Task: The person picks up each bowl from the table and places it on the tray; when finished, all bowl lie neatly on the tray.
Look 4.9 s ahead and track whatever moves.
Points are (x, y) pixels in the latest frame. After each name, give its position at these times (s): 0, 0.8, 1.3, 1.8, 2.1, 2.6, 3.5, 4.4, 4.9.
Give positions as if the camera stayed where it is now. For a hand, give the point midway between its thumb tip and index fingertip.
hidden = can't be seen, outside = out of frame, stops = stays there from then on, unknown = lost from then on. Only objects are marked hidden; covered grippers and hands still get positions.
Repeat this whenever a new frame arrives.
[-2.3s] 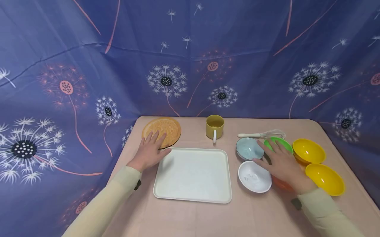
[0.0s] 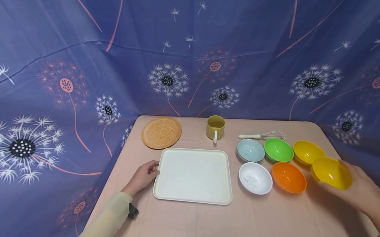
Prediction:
yellow plastic bowl: (331, 173) (282, 154) (243, 149) (213, 151) (198, 152) (180, 154) (167, 153) stops
right hand: (333, 172) (285, 154) (247, 148) (216, 153) (201, 152) (183, 154) (170, 153) (200, 158) (275, 146)

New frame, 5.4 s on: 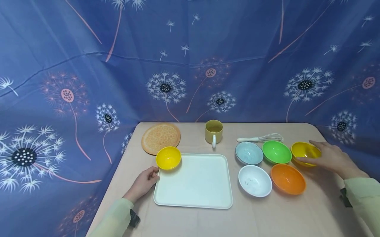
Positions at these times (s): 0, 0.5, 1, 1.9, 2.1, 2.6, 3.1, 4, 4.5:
yellow plastic bowl: (307, 155) (306, 154) (306, 154) (313, 149) (310, 147) (289, 144) (263, 147) (204, 169) (181, 184)
right hand: (314, 151) (315, 153) (314, 155) (324, 150) (319, 147) (294, 146) (267, 148) (206, 169) (183, 185)

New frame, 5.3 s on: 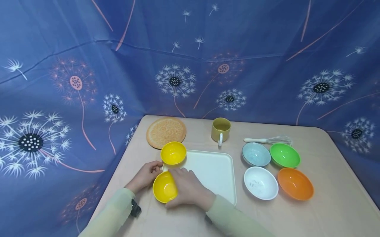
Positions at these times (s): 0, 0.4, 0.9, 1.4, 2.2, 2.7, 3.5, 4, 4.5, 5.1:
orange plastic bowl: (296, 184) (296, 184) (296, 184) (296, 184) (296, 184) (297, 184) (295, 183) (300, 183) (306, 177) (295, 170)
right hand: (169, 189) (165, 189) (171, 186) (203, 179) (284, 175) (303, 183) (299, 184) (303, 183) (310, 180) (297, 170)

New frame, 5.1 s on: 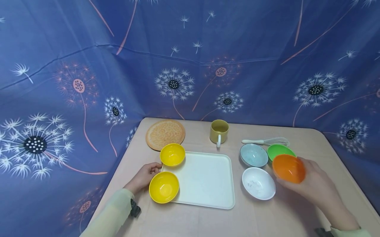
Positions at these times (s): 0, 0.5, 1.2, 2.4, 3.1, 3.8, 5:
orange plastic bowl: (290, 169) (268, 161) (226, 161) (199, 160) stops
right hand: (292, 169) (270, 161) (230, 162) (202, 161) (199, 159) (211, 159) (288, 156)

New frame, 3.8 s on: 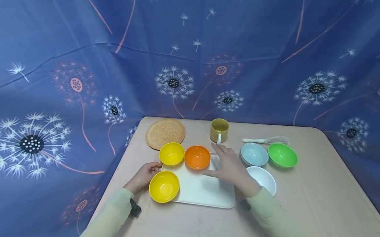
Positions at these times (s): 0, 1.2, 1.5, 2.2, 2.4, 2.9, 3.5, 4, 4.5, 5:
green plastic bowl: (283, 155) (283, 155) (282, 155) (281, 154) (283, 153) (290, 150) (282, 152) (259, 155) (234, 168) (215, 182)
right hand: (211, 159) (289, 155) (287, 155) (286, 157) (288, 156) (296, 152) (284, 154) (262, 157) (238, 169) (218, 184)

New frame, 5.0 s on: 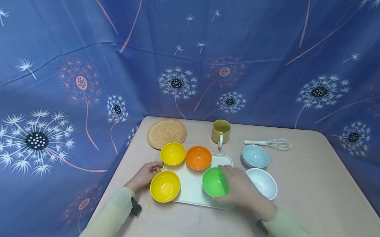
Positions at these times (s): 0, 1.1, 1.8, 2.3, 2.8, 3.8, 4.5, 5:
green plastic bowl: (217, 183) (195, 191) stops
white bowl: (262, 184) (262, 184) (262, 184) (262, 184) (260, 184) (257, 184) (233, 191) (227, 192)
right hand: (220, 184) (196, 192) (204, 189) (253, 181) (264, 186) (260, 186) (235, 192) (229, 194)

